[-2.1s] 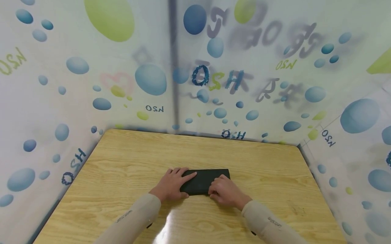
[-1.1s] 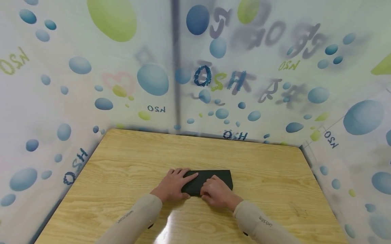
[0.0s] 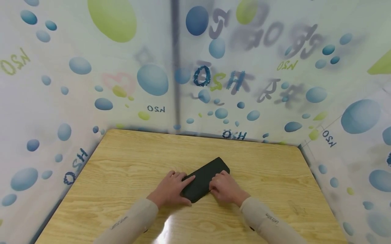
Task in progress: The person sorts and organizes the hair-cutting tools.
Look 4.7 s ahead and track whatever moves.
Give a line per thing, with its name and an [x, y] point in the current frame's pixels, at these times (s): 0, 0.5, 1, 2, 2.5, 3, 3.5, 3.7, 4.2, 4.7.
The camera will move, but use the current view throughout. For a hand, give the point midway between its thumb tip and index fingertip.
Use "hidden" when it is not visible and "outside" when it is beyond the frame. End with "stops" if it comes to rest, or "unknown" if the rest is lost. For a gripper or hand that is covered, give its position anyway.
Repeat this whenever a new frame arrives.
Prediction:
right hand: [208, 191] [214, 180] [214, 181] [215, 187] [216, 193] [216, 196] [216, 196] [216, 195] [215, 199] [214, 203]

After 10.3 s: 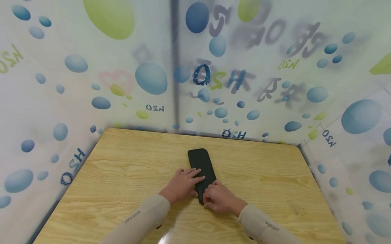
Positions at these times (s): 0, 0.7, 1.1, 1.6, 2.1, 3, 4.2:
left hand: [199, 185] [204, 181] [214, 184] [216, 186] [213, 188] [203, 183] [198, 178]
right hand: [202, 206] [211, 200] [219, 193] [220, 192] stops

